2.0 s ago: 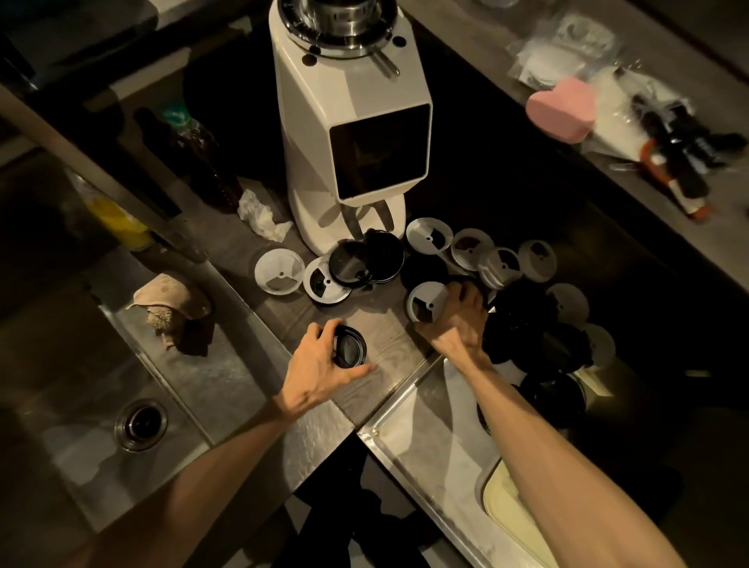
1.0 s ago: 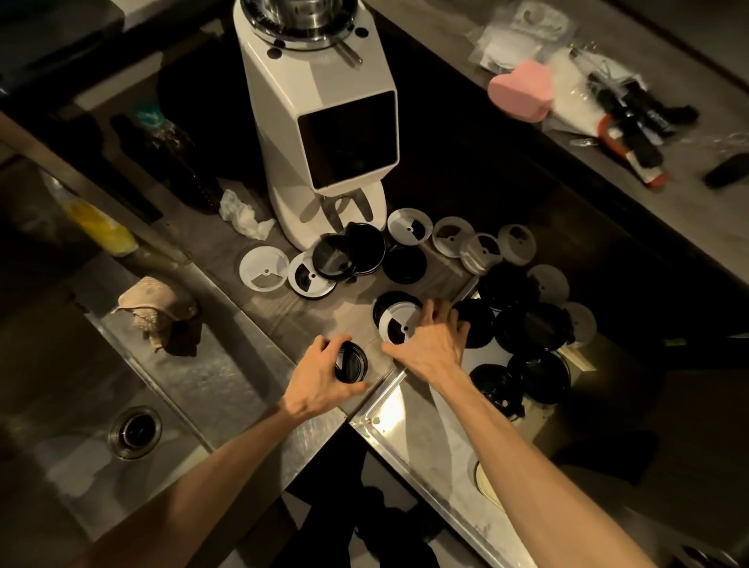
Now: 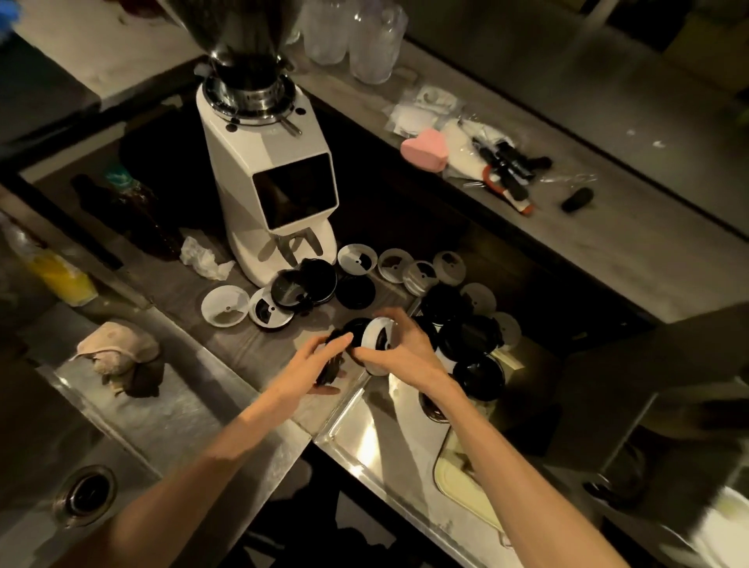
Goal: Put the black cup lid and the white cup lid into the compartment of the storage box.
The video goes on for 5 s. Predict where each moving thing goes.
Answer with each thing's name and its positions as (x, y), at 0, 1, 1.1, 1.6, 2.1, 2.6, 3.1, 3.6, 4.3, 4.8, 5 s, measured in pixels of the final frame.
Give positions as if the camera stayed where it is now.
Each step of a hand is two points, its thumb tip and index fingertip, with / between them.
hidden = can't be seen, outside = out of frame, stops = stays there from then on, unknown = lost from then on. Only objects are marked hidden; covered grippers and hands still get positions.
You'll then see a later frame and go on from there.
white cup lid: (378, 345) outside outside outside outside outside outside stops
black cup lid: (331, 361) (628, 440) (708, 484) outside outside outside outside outside outside outside outside
left hand: (353, 336)/(345, 340) (747, 423)/outside outside outside outside outside outside outside outside outside outside
right hand: (354, 353)/(376, 317) (733, 567)/outside outside outside outside outside outside outside outside outside outside

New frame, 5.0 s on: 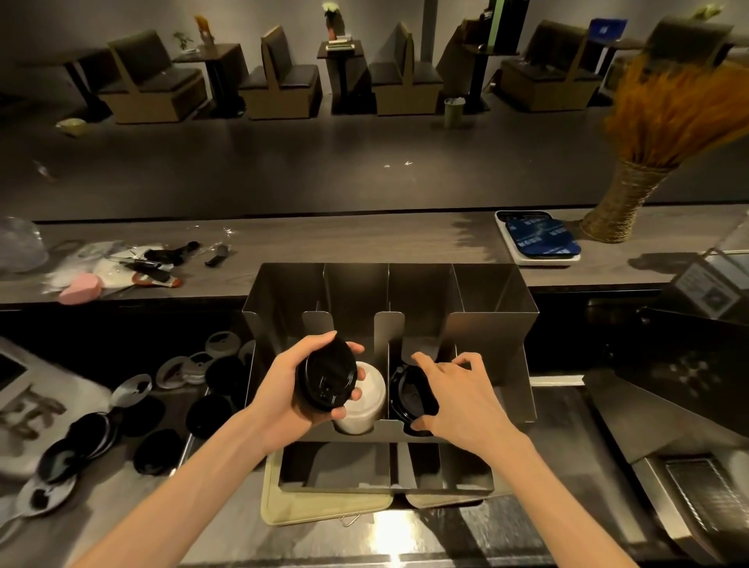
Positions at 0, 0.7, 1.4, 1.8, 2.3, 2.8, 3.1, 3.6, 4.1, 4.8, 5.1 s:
black cup lid: (326, 374) (333, 378) (319, 374) (281, 391) (258, 400) (280, 365) (274, 384) (279, 397) (273, 402) stops
left hand: (341, 340)/(367, 356) (343, 343)/(370, 360) (312, 322)/(349, 343) (296, 391)/(302, 366) (252, 404)/(256, 389) (217, 347)/(230, 347) (211, 358)/(224, 356) (202, 380)/(214, 376) (221, 387)/(232, 382) stops
right hand: (406, 418)/(412, 349) (405, 409)/(413, 355) (313, 417)/(322, 327) (276, 433)/(284, 326) (233, 442)/(239, 353) (265, 392)/(277, 319) (263, 407)/(266, 342) (271, 417)/(274, 367) (273, 417)/(264, 377) (284, 409)/(271, 373) (283, 410)/(268, 377)

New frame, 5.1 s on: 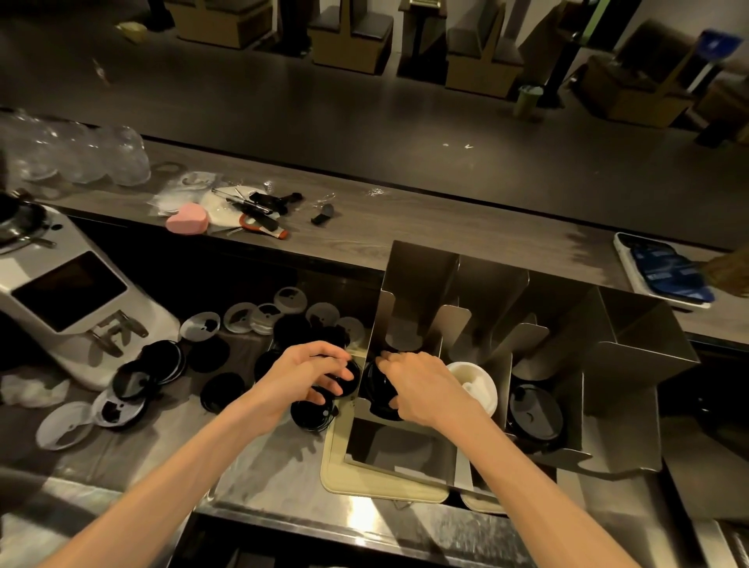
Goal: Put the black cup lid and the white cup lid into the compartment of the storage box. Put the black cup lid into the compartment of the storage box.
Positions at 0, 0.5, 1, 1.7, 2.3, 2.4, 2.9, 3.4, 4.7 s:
black cup lid: (379, 384) (396, 388) stops
black cup lid: (222, 392) (222, 392) (222, 392) (220, 387) (228, 387) (230, 388) (230, 393) (228, 367) (256, 307)
black cup lid: (312, 412) (312, 412) (312, 412) (308, 408) (293, 437) (294, 438) (297, 403) (273, 342) (317, 295)
left hand: (343, 363)/(351, 360) (306, 326)/(317, 322) (221, 402)/(226, 394) (232, 420)/(215, 382) (237, 417)/(222, 378) (241, 415)/(229, 372) (242, 401)/(235, 385) (232, 376)/(234, 354) (273, 322)/(281, 302)
right hand: (390, 395)/(375, 357) (349, 330)/(348, 301) (268, 396)/(280, 360) (291, 422)/(315, 386) (295, 442)/(292, 432) (293, 443)/(289, 435) (270, 407)/(284, 394) (246, 353)/(259, 336) (313, 291)/(320, 275)

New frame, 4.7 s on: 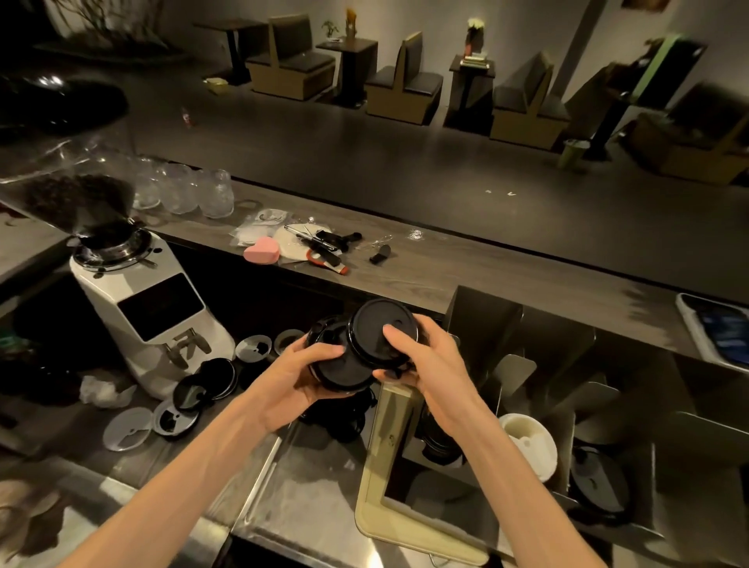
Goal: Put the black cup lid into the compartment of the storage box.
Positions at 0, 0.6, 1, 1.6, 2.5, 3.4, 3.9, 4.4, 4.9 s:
black cup lid: (331, 337) (400, 341) (436, 346) (436, 340) (583, 399) (531, 433) (562, 447) (592, 431) (540, 433)
black cup lid: (384, 331) (480, 374) (501, 384) (498, 369) (684, 437) (596, 477) (674, 515) hidden hidden
black cup lid: (344, 365) (407, 388) (442, 395) (440, 384) (581, 451) (533, 477) (559, 494) (644, 496) (632, 476)
left hand: (344, 353)/(350, 335) (421, 373)/(416, 342) (463, 376)/(457, 348) (465, 379)/(456, 343) (625, 447)/(590, 403) (565, 471)/(533, 433) (605, 499)/(563, 446) (584, 439)/(582, 437) (526, 434)/(530, 431)
right hand: (385, 328)/(389, 313) (491, 349)/(486, 332) (490, 390)/(494, 339) (481, 404)/(502, 331) (668, 470)/(721, 395) (610, 514)/(598, 422) (629, 530)/(622, 450) (631, 541)/(654, 451) (622, 501)/(635, 430)

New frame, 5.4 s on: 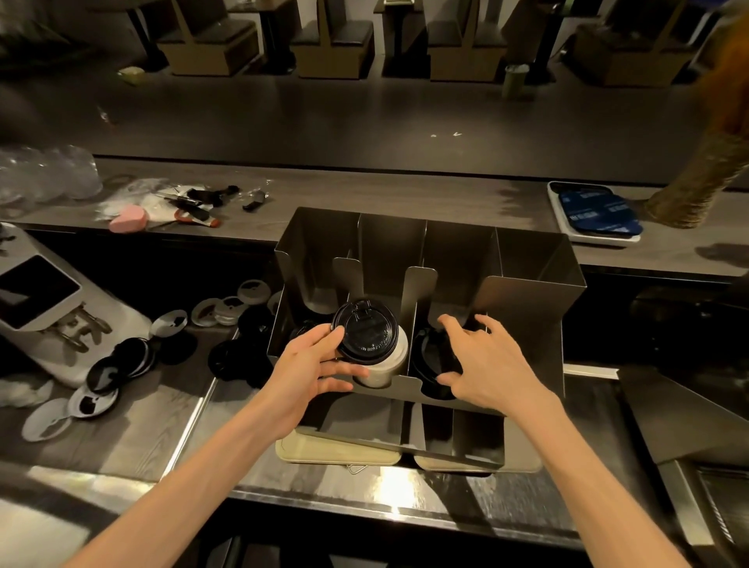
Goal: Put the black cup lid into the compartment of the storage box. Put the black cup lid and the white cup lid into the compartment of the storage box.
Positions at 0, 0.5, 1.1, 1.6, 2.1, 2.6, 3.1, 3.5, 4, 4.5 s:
black cup lid: (365, 331) (378, 331) (306, 320) (285, 328) (292, 338) (290, 339) stops
left hand: (344, 331)/(359, 331) (355, 326)/(366, 318) (286, 316)/(303, 314) (217, 309)/(230, 302) (233, 324)/(245, 318) (252, 331)/(262, 326) (193, 316)/(201, 313) (131, 387)/(140, 377) (102, 396)/(91, 386) (126, 385)/(98, 379)
right hand: (436, 370)/(440, 308) (431, 377)/(434, 317) (296, 350)/(307, 270) (281, 345)/(290, 279) (296, 352)/(314, 326) (298, 351)/(307, 321) (189, 299)/(197, 280) (161, 362)/(172, 342) (124, 380)/(139, 374) (137, 375)/(140, 373)

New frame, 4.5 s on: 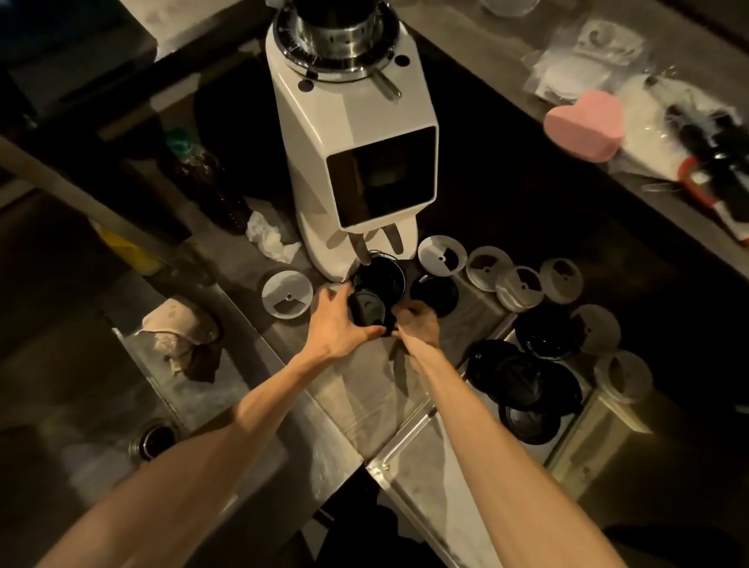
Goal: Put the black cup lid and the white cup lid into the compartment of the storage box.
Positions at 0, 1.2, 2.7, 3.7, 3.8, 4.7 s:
stack of black and white cup lids: (372, 300) (390, 345) hidden outside outside outside
left hand: (385, 330)/(352, 287) (407, 334)/(394, 313) unknown
right hand: (391, 311)/(393, 308) (395, 365)/(414, 357) unknown

